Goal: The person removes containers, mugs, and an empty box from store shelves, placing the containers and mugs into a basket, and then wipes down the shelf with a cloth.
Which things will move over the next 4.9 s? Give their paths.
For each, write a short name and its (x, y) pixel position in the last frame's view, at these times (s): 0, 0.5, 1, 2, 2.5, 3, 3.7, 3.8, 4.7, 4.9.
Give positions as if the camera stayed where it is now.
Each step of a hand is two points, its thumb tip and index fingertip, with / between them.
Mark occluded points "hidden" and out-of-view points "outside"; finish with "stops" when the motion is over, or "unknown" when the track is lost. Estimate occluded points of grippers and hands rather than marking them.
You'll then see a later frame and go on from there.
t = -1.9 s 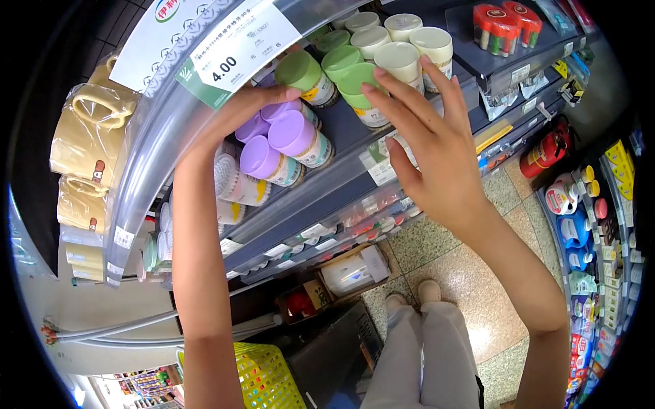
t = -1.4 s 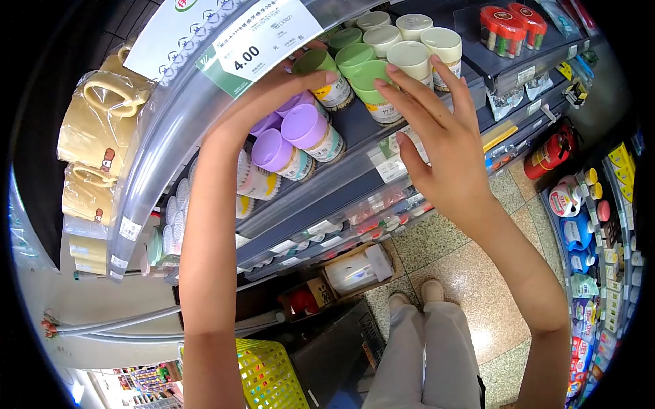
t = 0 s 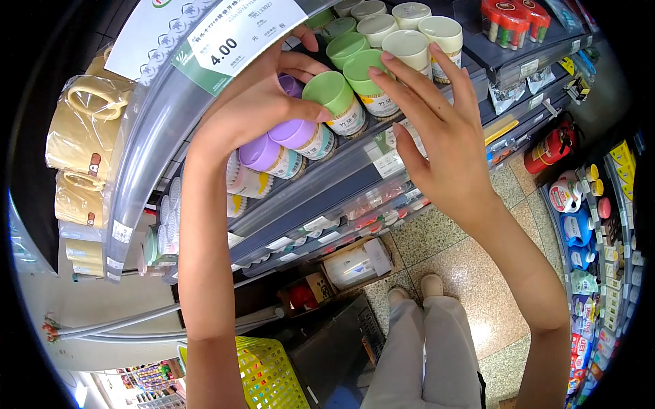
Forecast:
left hand: (323, 116)/(315, 50) (317, 95)/(310, 39) (305, 16)/(297, 7) (303, 58)/(293, 42) (308, 78)/(305, 53) (312, 73)/(304, 59) (308, 8)/(302, 8) (301, 9)/(294, 7) (304, 53)/(301, 43) (306, 50)/(303, 42)

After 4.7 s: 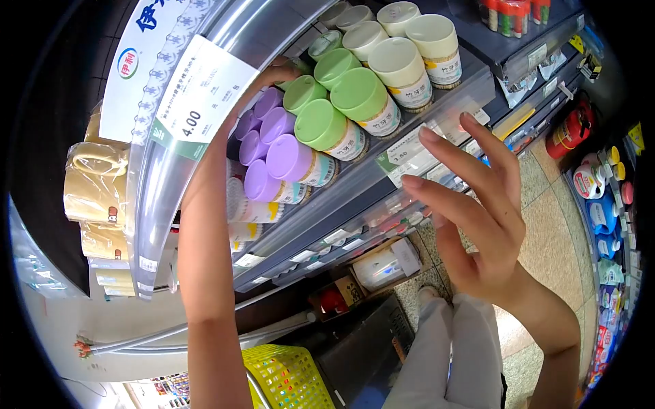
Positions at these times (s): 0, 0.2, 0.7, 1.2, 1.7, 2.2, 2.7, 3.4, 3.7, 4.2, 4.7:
left hand: (293, 77)/(291, 64) (295, 74)/(292, 63) (338, 41)/(323, 31) (335, 39)/(321, 28) (370, 12)/(350, 2) (373, 1)/outside (360, 9)/(342, 1) (354, 9)/(336, 3) (349, 9)/(332, 4) (344, 9)/(327, 4) (335, 5)/(320, 1)
right hand: (455, 206)/(414, 183) (456, 206)/(415, 182) (458, 210)/(418, 183) (465, 222)/(422, 185) (472, 220)/(432, 181) (483, 221)/(447, 181) (484, 216)/(449, 180) (511, 205)/(486, 164) (506, 204)/(480, 165) (502, 203)/(477, 165) (512, 198)/(491, 159)

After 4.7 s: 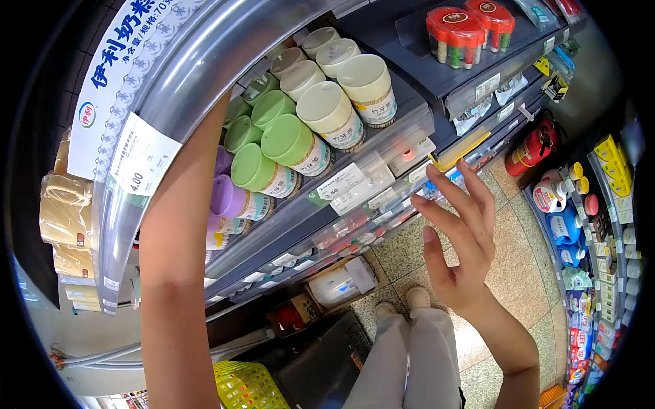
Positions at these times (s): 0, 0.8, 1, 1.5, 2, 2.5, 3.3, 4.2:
left hand: (286, 37)/(275, 31) (296, 85)/(264, 66) (336, 169)/(284, 106) (360, 276)/(283, 223) (328, 394)/(302, 375) outside outside (241, 387)/(239, 383)
right hand: (439, 235)/(412, 202) (420, 252)/(395, 225) (418, 264)/(396, 238) (425, 345)/(421, 324) outside/(391, 403) outside outside outside

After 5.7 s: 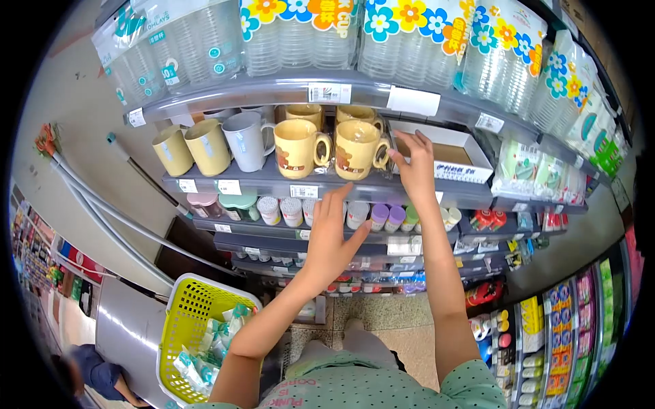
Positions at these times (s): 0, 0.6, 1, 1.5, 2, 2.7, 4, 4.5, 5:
yellow bear mug: (357, 149) (356, 159) (384, 180) (373, 213) (302, 242) (198, 303) (211, 306) stops
gray cloth with red trim: (255, 327) (255, 327) (255, 327) (255, 327) (255, 327) (255, 327) (256, 324) (254, 322) (250, 296)
left hand: (365, 224)/(349, 185) (364, 208)/(340, 170) (394, 213)/(361, 162) (383, 233)/(364, 177) (285, 228)/(278, 227) (201, 306)/(173, 303) (243, 323)/(238, 321) (242, 320)/(235, 320) (241, 304)/(234, 288)
right hand: (388, 154)/(395, 132) (388, 167)/(394, 158) (418, 186)/(421, 180) (408, 210)/(411, 196) (347, 208)/(337, 191) (248, 269)/(241, 260) (238, 304)/(229, 295) (245, 309)/(234, 300) (258, 302)/(241, 278)

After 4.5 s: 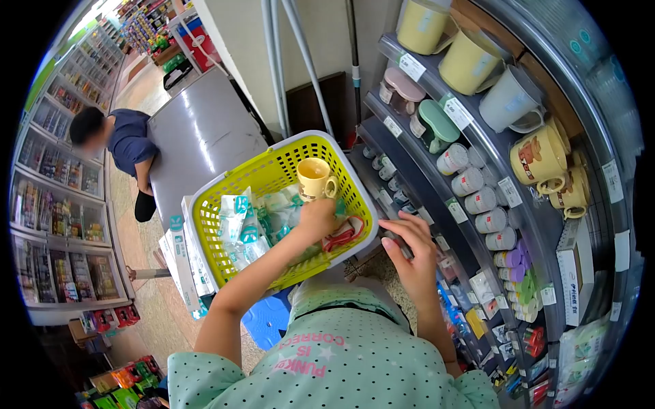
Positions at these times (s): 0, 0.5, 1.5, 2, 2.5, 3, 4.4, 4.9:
yellow bear mug: (570, 190) (570, 190) (570, 190) (570, 190) (570, 190) (570, 191) (505, 255) (347, 203)
gray cloth with red trim: (343, 232) (439, 252) (577, 278) (575, 279) (565, 282) (568, 289) stops
left hand: (337, 221)/(330, 215) (415, 256)/(431, 239) (506, 283)/(534, 262) (514, 289)/(539, 270) (513, 288)/(537, 270) (509, 282)/(534, 263) (481, 293)/(538, 217) (342, 230)/(341, 168)
right hand: (383, 241)/(381, 222) (415, 258)/(432, 227) (594, 280)/(600, 281) (586, 287)/(594, 277) (581, 269)/(583, 265) (575, 211)/(593, 202) (517, 286)/(528, 297) (379, 225)/(387, 207)

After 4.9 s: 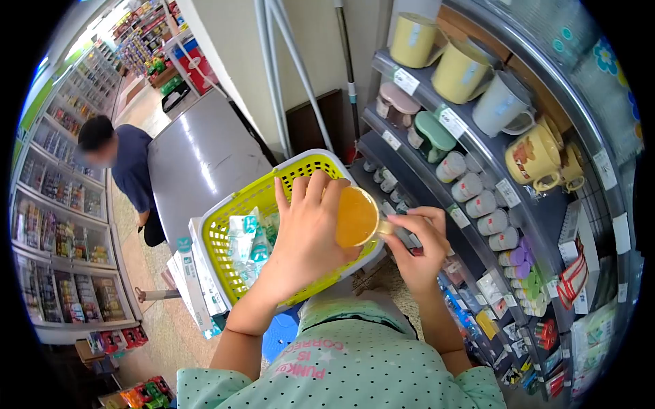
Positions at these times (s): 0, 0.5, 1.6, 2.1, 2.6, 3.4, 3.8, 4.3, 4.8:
yellow bear mug: (354, 217) (340, 232) stops
yellow bear mug: (533, 156) (533, 156) (533, 156) (533, 156) (535, 158) (481, 202) (392, 217) (302, 206) (293, 203)
left hand: (352, 242)/(347, 185) (347, 242)/(325, 207) (481, 231)/(493, 196) (514, 244)/(532, 211) (506, 236)/(523, 205) (479, 254)/(512, 162) (386, 252)/(404, 178) (306, 231)/(290, 176) (299, 220)/(284, 184)
right hand: (386, 235)/(392, 217) (369, 230)/(371, 206) (490, 243)/(508, 225) (551, 190)/(569, 181) (549, 180)/(556, 177) (503, 233)/(519, 225) (424, 236)/(435, 225) (353, 232)/(360, 199) (354, 233)/(357, 208)

